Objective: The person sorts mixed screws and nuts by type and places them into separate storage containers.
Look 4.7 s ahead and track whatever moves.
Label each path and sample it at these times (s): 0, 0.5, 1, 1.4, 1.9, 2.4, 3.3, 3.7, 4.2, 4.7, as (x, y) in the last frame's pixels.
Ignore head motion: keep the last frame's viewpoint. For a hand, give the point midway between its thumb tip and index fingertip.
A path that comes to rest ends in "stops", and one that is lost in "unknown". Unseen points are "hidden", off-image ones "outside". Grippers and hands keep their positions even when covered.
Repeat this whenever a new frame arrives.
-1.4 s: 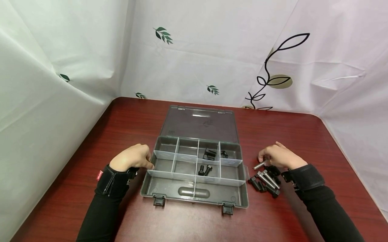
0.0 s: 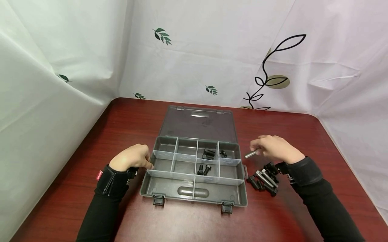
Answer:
silver hex bolt: (252, 154) (239, 156) (228, 157) (220, 159) (205, 160) (192, 163) (183, 165) stops
right hand: (259, 153) (247, 153) (234, 155) (226, 157) (211, 157) (199, 160) (192, 162) (188, 162) (188, 157) (196, 151)

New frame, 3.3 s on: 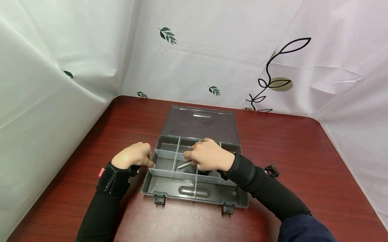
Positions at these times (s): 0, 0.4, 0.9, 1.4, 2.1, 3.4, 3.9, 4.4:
right hand: (194, 162) (191, 162) (190, 157) (198, 151) (213, 147) (251, 148) (258, 152) (262, 159)

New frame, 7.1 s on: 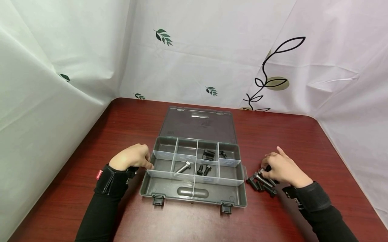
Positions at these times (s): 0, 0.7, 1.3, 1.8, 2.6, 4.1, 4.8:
silver hex bolt: (268, 177) (265, 167) (260, 161) (249, 158) (227, 149) (189, 154) (184, 158)
right hand: (266, 174) (265, 164) (259, 158) (248, 155) (226, 147) (188, 152) (181, 158)

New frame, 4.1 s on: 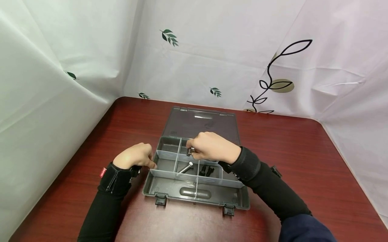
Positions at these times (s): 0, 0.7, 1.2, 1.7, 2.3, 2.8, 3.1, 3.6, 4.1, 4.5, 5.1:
silver hex bolt: (193, 154) (189, 158) (188, 168) stops
right hand: (192, 153) (185, 158) (187, 154) (192, 149) (211, 146) (226, 143) (234, 143) (243, 144) (251, 148) (255, 153) (261, 167)

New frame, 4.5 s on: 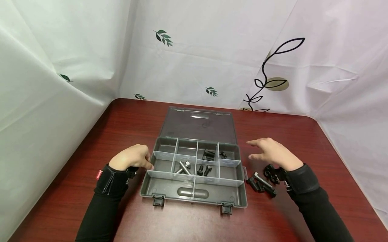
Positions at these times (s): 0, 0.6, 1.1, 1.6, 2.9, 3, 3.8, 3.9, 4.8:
silver hex bolt: (263, 181) (263, 181) (263, 181) (264, 181) (263, 175) (264, 172) (259, 155) (255, 153) (227, 149)
right hand: (251, 151) (257, 165) (259, 175) (260, 180) (262, 175) (262, 172) (258, 154) (255, 152) (229, 148)

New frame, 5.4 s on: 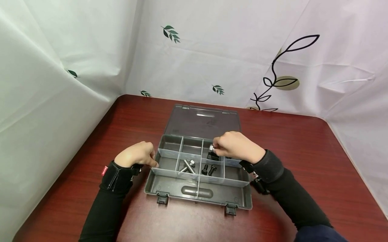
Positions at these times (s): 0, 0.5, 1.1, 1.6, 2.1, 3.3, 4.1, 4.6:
silver hex bolt: (216, 151) (206, 156) (197, 159) (194, 160) (191, 160) (188, 170) stops
right hand: (219, 151) (209, 156) (197, 159) (193, 160) (190, 161) (202, 146) (220, 140) (232, 139)

